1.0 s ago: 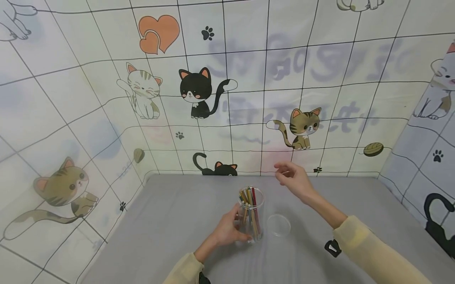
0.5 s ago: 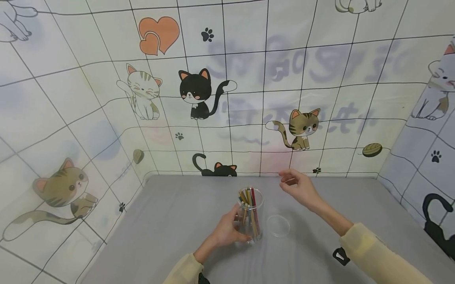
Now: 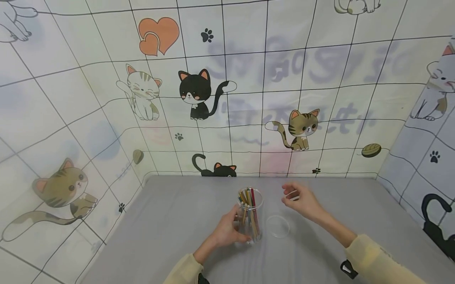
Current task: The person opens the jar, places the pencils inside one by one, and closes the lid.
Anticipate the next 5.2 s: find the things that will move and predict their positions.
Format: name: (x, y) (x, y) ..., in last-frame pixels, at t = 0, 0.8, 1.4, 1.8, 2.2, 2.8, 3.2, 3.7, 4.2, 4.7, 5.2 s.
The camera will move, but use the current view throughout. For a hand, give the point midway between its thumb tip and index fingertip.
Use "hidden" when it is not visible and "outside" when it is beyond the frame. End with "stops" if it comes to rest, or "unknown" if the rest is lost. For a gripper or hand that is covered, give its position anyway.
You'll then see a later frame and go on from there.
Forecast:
clear round plastic jar lid: (277, 226) (277, 226) (277, 226) (277, 226) (277, 225) (278, 215) (275, 185) (253, 190) (250, 195) stops
right hand: (285, 195) (284, 210) (283, 217) (281, 220) (280, 223) (280, 213) (277, 184) (255, 187) (252, 194) stops

